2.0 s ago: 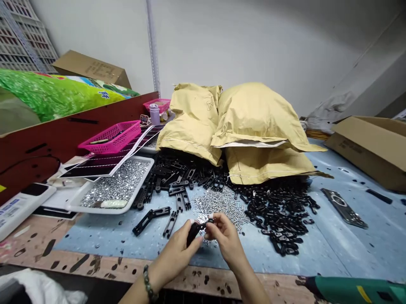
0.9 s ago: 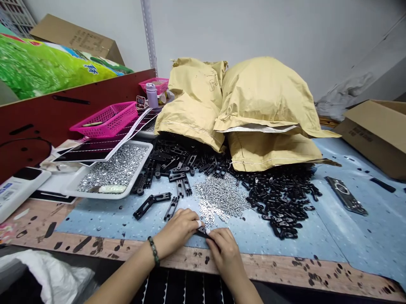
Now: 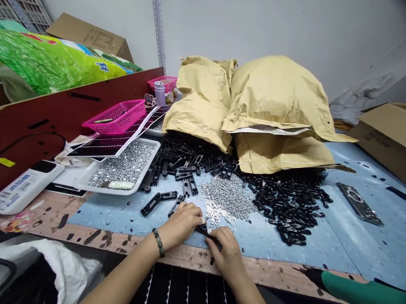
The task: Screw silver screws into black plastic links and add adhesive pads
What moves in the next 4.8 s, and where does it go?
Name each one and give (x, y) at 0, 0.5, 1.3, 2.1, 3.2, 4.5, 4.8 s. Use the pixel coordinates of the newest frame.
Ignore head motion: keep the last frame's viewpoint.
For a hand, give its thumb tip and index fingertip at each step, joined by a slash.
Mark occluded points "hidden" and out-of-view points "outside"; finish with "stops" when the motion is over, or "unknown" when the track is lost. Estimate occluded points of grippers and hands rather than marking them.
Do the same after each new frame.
black plastic link: (203, 230) (202, 230) (200, 226) (195, 236) (191, 232) stops
black plastic link: hidden hidden hidden hidden (204, 191) (201, 215) (196, 220)
left hand: (201, 221)/(205, 226) (200, 222)/(205, 226) (200, 217)/(206, 223) (192, 230)/(199, 232) (211, 194)/(210, 192) (201, 213)/(206, 216) (190, 209)/(196, 206)
right hand: (210, 236)/(209, 239) (210, 237)/(208, 240) (208, 234)/(207, 237) (201, 208)/(202, 203) (214, 190)/(210, 184) (212, 219)/(207, 219) (191, 191)/(191, 184)

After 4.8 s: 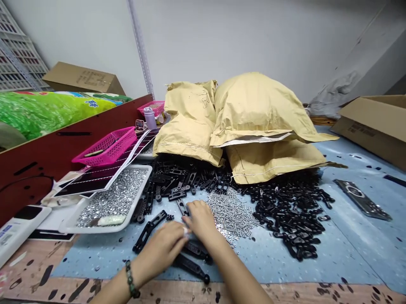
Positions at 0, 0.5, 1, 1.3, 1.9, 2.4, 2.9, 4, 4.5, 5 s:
black plastic link: (182, 208) (198, 212) (202, 206) (205, 210) (194, 223) (201, 235) (198, 237) (191, 242) stops
black plastic link: hidden hidden hidden hidden hidden hidden hidden (181, 207) (191, 207) (188, 211)
left hand: (186, 238)/(193, 233) (202, 215)/(201, 213) (206, 207)/(206, 210) (212, 213)/(210, 212) (201, 226)/(194, 231) (199, 233)/(202, 235) (198, 231)/(203, 233) (187, 202)/(190, 201) (199, 208)/(197, 207) (199, 213)/(191, 217)
right hand: (187, 215)/(186, 207) (244, 190)/(245, 188) (221, 198)/(220, 198) (214, 210)/(213, 209) (210, 231)/(209, 227) (214, 240)/(210, 233) (209, 240)/(205, 236) (209, 205)/(206, 202) (208, 203)/(204, 203) (203, 210)/(198, 210)

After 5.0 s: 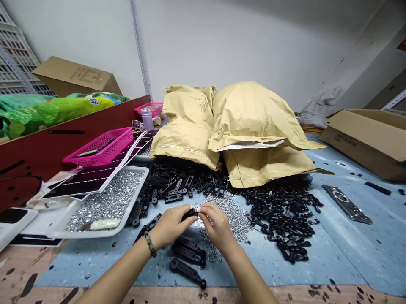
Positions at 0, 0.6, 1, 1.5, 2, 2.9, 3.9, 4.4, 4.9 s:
black plastic link: (188, 215) (184, 215) (189, 229) (192, 243) stops
black plastic link: hidden hidden hidden (199, 191) (203, 210) (180, 212) (193, 230) (193, 232) (194, 235)
left hand: (197, 216)/(189, 221) (189, 216)/(191, 217) (189, 229)/(195, 230) (192, 215)/(196, 200) (207, 213)/(207, 211) (186, 211)/(186, 213) (191, 227)/(196, 228) (221, 215)/(222, 214) (200, 215)/(201, 217)
right hand: (202, 213)/(196, 214) (203, 226)/(199, 225) (202, 236)/(197, 235) (206, 191)/(206, 184) (243, 215)/(237, 212) (203, 225)/(195, 224) (206, 234)/(200, 231) (230, 218)/(226, 219) (211, 226)/(206, 227)

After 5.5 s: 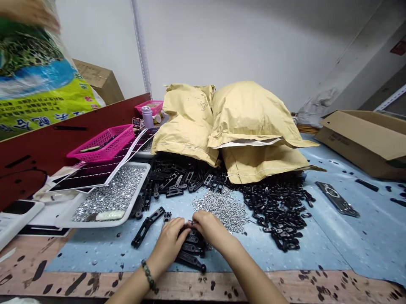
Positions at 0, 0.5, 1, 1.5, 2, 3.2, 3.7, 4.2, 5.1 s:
green electric screwdriver: hidden outside outside outside outside outside (323, 269) (297, 242) (223, 198)
left hand: (189, 228)/(190, 231) (192, 230)/(193, 238) (192, 234)/(195, 234) (221, 208)/(221, 207) (217, 198)/(216, 199) (190, 251)/(194, 255) (189, 261)/(188, 222) (194, 261)/(191, 223) (194, 259)/(191, 224)
right hand: (196, 224)/(194, 226) (222, 209)/(219, 208) (223, 214)/(218, 213) (202, 240)/(197, 244) (223, 220)/(218, 216) (199, 261)/(195, 268) unknown

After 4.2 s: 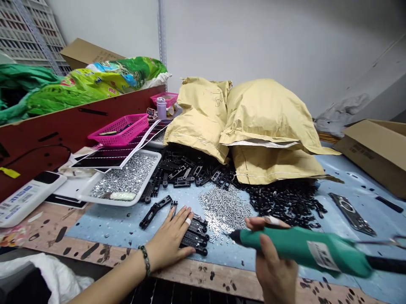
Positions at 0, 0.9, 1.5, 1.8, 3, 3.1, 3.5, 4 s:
green electric screwdriver: (303, 247) (230, 194) (234, 201) (278, 230) (235, 219) (241, 222) (265, 239) (242, 227)
right hand: (262, 235)/(272, 223) (202, 196)/(206, 192) (201, 205)/(205, 200) (224, 220)/(224, 214) (198, 223)/(202, 216) (203, 225)/(205, 218) (213, 237)/(213, 231) (202, 227)/(207, 222)

